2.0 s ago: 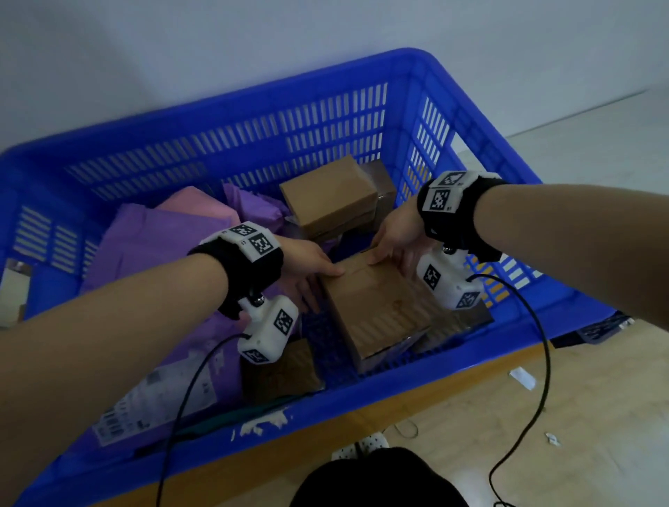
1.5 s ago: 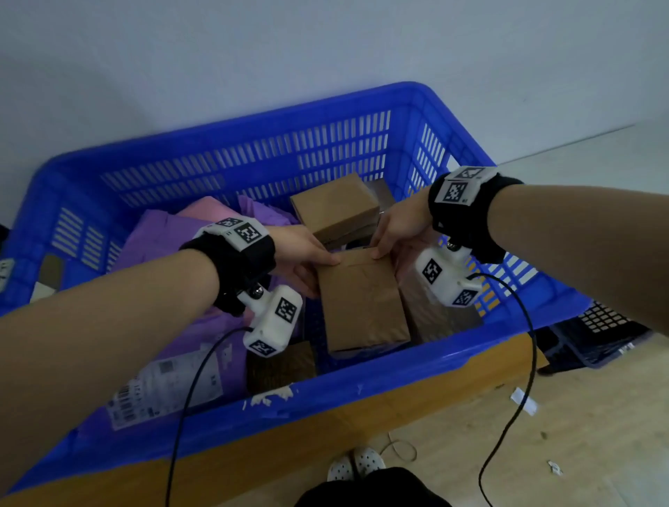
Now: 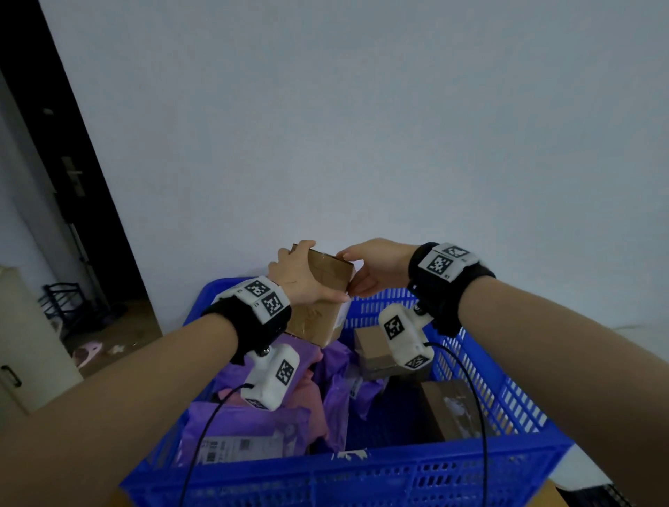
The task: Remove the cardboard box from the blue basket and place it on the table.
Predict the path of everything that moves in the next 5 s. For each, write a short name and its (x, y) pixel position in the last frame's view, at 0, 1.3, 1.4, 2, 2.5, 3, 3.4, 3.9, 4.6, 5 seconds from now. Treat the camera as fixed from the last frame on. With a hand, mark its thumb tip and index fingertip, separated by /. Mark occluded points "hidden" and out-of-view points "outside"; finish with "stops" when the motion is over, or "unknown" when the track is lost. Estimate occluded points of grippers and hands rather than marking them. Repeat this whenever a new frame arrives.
large cardboard box with peeling label: (322, 298) (332, 257) (333, 258) (406, 249) (543, 253) (639, 290) (618, 349) (607, 377) (566, 354) (566, 354)
left hand: (348, 296)/(312, 242) (299, 256)/(284, 256) (300, 254)/(294, 245) (369, 260)/(367, 241) (494, 264)/(484, 240) (585, 293)/(572, 275) (573, 355)/(566, 344) (574, 391)/(557, 376) (613, 384)/(601, 376) outside/(668, 381)
right hand: (343, 258)/(342, 264) (350, 279)/(367, 256) (357, 281)/(372, 255) (442, 267)/(445, 241) (579, 272)/(576, 244) (666, 311)/(649, 286) (639, 375)/(621, 351) (631, 403)/(609, 379) (655, 385)/(647, 380) outside

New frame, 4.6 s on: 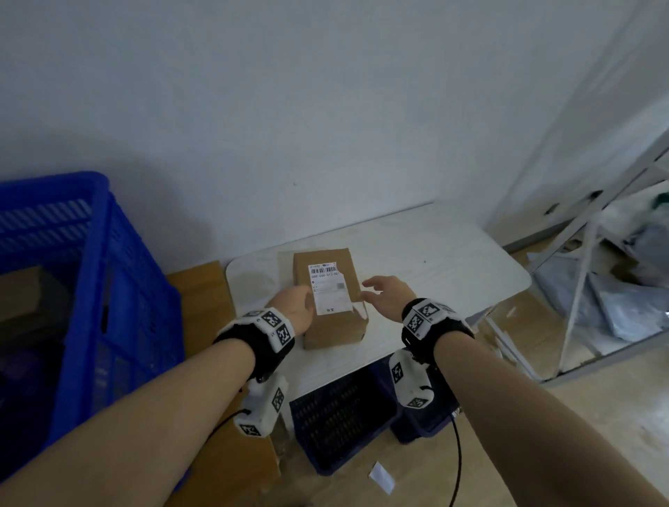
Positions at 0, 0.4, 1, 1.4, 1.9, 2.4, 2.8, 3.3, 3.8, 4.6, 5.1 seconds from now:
large cardboard box with torn sticker marks: (70, 398) (70, 398) (70, 398) (70, 398) (70, 398) (70, 398) (75, 409) (73, 413) (16, 400) outside outside
left hand: (310, 302)/(312, 290) (293, 329)/(294, 320) outside outside outside (28, 373)/(24, 378) (50, 384)/(65, 385) (46, 371)/(59, 379) outside outside outside
right hand: (357, 293)/(363, 283) (338, 326)/(345, 305) outside/(40, 368) outside (25, 327)/(72, 305) (92, 360)/(81, 359) (86, 362)/(103, 360) (63, 368)/(122, 350) (6, 346)/(68, 336) outside outside

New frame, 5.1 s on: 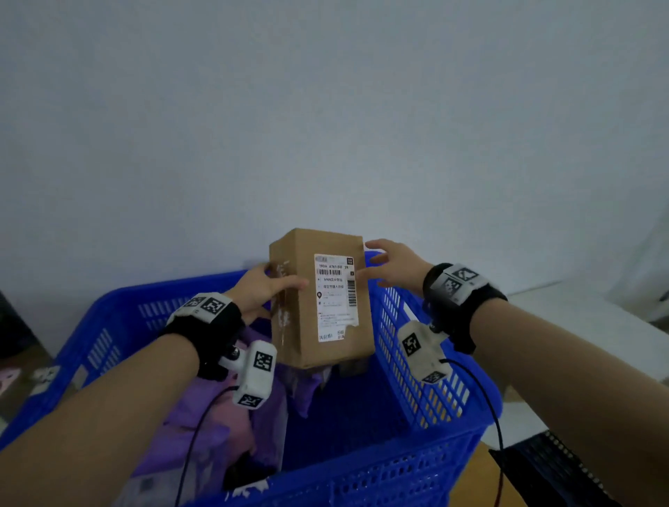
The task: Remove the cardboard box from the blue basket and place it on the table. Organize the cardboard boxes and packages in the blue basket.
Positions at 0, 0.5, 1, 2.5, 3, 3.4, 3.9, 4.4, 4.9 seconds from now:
large cardboard box with torn sticker marks: (323, 298) (341, 229) (432, 202) (523, 316) stops
left hand: (312, 284)/(297, 268) (314, 209)/(314, 204) (405, 194)/(397, 180) (501, 317)/(494, 305) (519, 306)/(505, 296) (541, 267)/(530, 259) (434, 280)/(425, 268) (308, 316)/(304, 305) (286, 335)/(280, 328)
right hand: (357, 275)/(363, 249) (369, 239)/(367, 211) (462, 215)/(465, 192) (552, 325)/(541, 310) (567, 311)/(560, 303) (573, 278)/(563, 269) (481, 283)/(471, 270) (359, 308)/(355, 296) (327, 325)/(324, 308)

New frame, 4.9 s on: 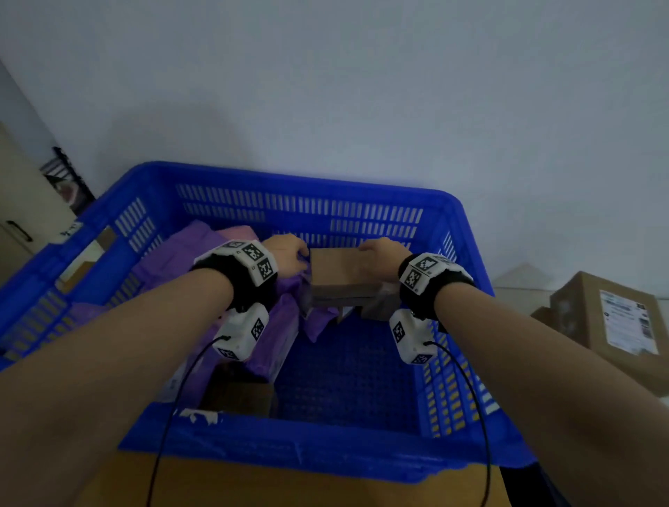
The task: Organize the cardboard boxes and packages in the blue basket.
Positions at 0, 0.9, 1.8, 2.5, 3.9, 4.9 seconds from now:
small flat taped cardboard box: (341, 272) (350, 254) (345, 274) (374, 329) (388, 415) (391, 411)
small cardboard box with white label: (380, 303) (380, 303) (380, 303) (380, 303) (380, 303) (387, 286)
left hand: (306, 262)/(305, 253) (303, 270)/(314, 242) (335, 261)/(336, 240) (330, 312)/(333, 318) (365, 389)/(368, 387) (378, 287)/(370, 278)
right hand: (356, 266)/(360, 245) (356, 248)/(388, 245) (369, 248)/(384, 243) (388, 321)/(387, 310) (389, 393)/(373, 369) (390, 283)/(410, 271)

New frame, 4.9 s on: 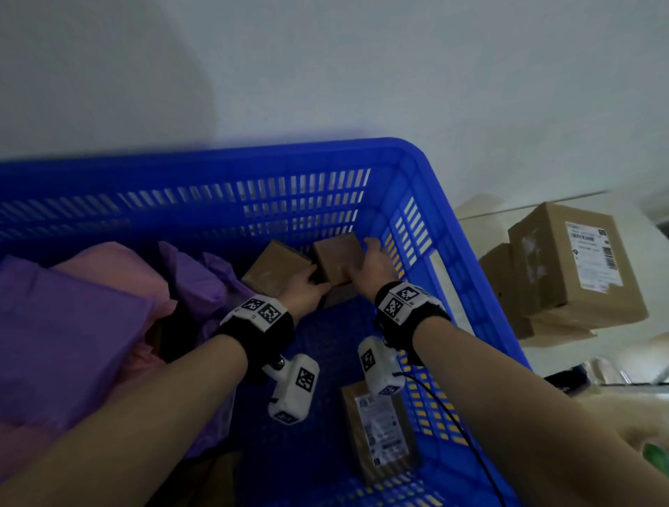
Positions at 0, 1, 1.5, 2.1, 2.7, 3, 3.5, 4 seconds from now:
small cardboard box with white label: (340, 266) (305, 289) (261, 290) (241, 271) (303, 289) (336, 315) (347, 332) (354, 340)
left hand: (332, 282)/(319, 265) (293, 246)/(290, 246) (234, 247)/(246, 239) (177, 267)/(227, 248) (241, 255)/(256, 247) (307, 308)/(300, 268) (326, 341)/(321, 309) (324, 353)/(332, 332)
right hand: (345, 268)/(365, 242) (326, 274)/(325, 232) (319, 293)/(306, 234) (302, 250)/(339, 210) (326, 264)/(330, 235) (350, 288)/(349, 284) (361, 331)/(366, 308) (358, 335)/(370, 315)

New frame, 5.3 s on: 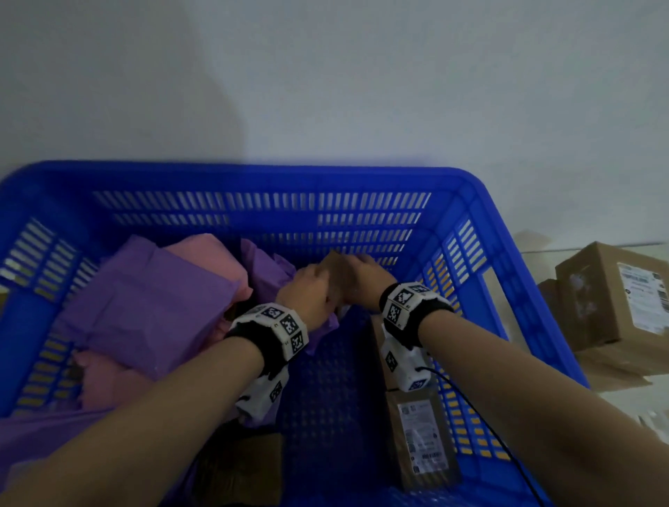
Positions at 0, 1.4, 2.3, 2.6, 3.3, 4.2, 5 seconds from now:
small cardboard box with white label: (337, 277) (360, 267) (378, 276) (383, 276) (385, 285) (383, 316) (383, 316)
left hand: (334, 298)/(326, 277) (319, 234)/(307, 223) (349, 287)/(349, 285) (354, 285)/(346, 270) (366, 302)/(367, 297) (316, 289)/(318, 267) (150, 349)/(148, 305)
right hand: (334, 300)/(338, 256) (380, 254)/(394, 242) (391, 287)/(404, 259) (392, 293)/(417, 254) (390, 301)/(393, 275) (357, 277)/(361, 250) (208, 332)/(184, 286)

